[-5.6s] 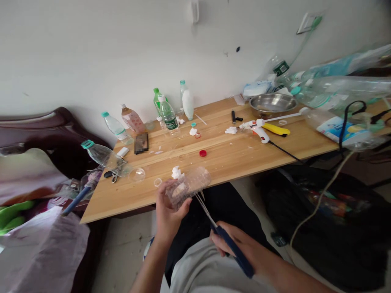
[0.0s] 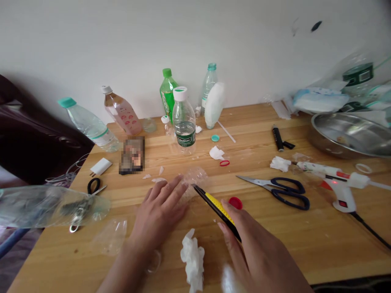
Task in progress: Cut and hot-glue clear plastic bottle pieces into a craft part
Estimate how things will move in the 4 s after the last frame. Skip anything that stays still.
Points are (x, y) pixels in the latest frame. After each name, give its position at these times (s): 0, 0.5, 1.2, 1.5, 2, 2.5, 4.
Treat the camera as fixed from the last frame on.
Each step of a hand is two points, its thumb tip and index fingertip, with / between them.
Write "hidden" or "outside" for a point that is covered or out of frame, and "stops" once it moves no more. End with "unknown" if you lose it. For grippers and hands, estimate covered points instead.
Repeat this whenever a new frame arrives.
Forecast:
yellow and black utility knife: (221, 212) (219, 214) (219, 213) (220, 213) (230, 214) (218, 208) (219, 211)
right hand: (225, 226)/(217, 202) (224, 236)/(208, 204) (224, 232)/(205, 199) (225, 233)/(204, 199) (232, 239)/(214, 208) (220, 227)/(206, 199) (225, 237)/(211, 206)

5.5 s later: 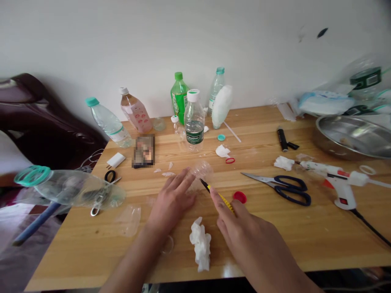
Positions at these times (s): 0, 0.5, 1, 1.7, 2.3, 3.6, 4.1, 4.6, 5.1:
clear ribbed plastic bottle section: (196, 177) (196, 176) (193, 178) (189, 171) (192, 172) (169, 166) stops
blue-handled scissors: (279, 185) (279, 185) (279, 185) (279, 185) (275, 181) hidden hidden (299, 232) (267, 177)
yellow and black utility knife: (224, 200) (224, 201) (223, 204) (284, 214) stops
left hand: (192, 192)/(196, 176) (190, 191)/(195, 172) (189, 190)/(194, 171) (187, 182)/(187, 163) (190, 183)/(187, 162) (180, 175)/(170, 158) (180, 176)/(171, 160) (183, 177)/(170, 161) (175, 174)/(169, 158)
right hand: (227, 214)/(214, 192) (225, 213)/(213, 192) (224, 214)/(213, 194) (288, 219)/(283, 208) (284, 185)/(278, 179) outside outside/(240, 285) (330, 284)/(306, 261) (297, 194)/(265, 184)

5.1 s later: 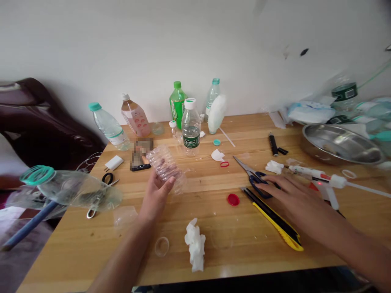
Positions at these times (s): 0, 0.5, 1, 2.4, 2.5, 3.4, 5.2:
small crumpled white tissue: (218, 155) (212, 155) (192, 176) hidden hidden (185, 188) (236, 124)
left hand: (172, 175)/(166, 161) (173, 176)/(166, 161) (153, 167)/(171, 165) (166, 181)/(183, 171) (165, 181)/(184, 172) (160, 184)/(176, 170) (161, 176)/(170, 165)
right hand: (285, 195)/(256, 186) (207, 157)/(208, 152) (193, 173)/(191, 165) (178, 185)/(168, 176) (178, 186)/(168, 179) (190, 198)/(190, 194) (255, 132)/(256, 133)

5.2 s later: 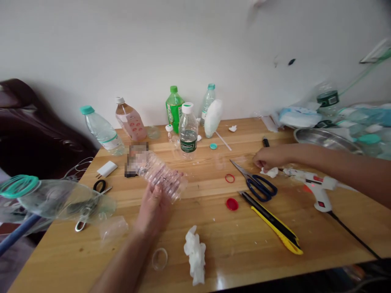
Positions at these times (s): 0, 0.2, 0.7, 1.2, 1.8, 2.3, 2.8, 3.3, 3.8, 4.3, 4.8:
small crumpled white tissue: (270, 172) (257, 155) (180, 188) (166, 182) (155, 172) (156, 170) (152, 169) (154, 170) (157, 171) (155, 174) (155, 179)
left hand: (160, 183)/(168, 171) (157, 182)/(166, 171) (147, 177)/(164, 165) (159, 185)/(177, 176) (147, 181)/(174, 176) (156, 177)/(176, 173) (155, 176)/(169, 168) (157, 178)/(170, 172) (157, 176)/(177, 175) (157, 177)/(178, 176) (151, 177)/(176, 179)
right hand: (251, 136)/(252, 137) (249, 149)/(255, 150) (194, 191)/(188, 192) (183, 205)/(175, 200) (178, 208)/(167, 199) (176, 196)/(165, 187) (173, 191)/(155, 181) (167, 199)/(157, 186) (166, 195)/(159, 183) (165, 197)/(154, 181) (161, 194)/(152, 182)

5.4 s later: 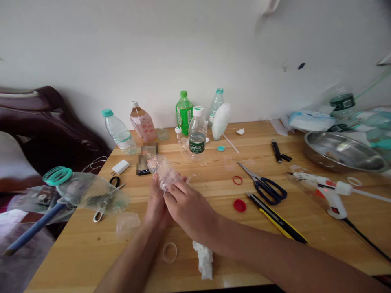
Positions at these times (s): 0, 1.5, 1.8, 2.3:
small crumpled white tissue: (166, 182) (177, 180) (177, 179) (197, 174)
left hand: (157, 174)/(177, 175) (168, 172)/(181, 171) (168, 172)/(178, 171) (157, 171)/(170, 169)
right hand: (169, 200)/(168, 200) (187, 193)/(183, 191) (186, 190)/(182, 188) (208, 184)/(199, 178)

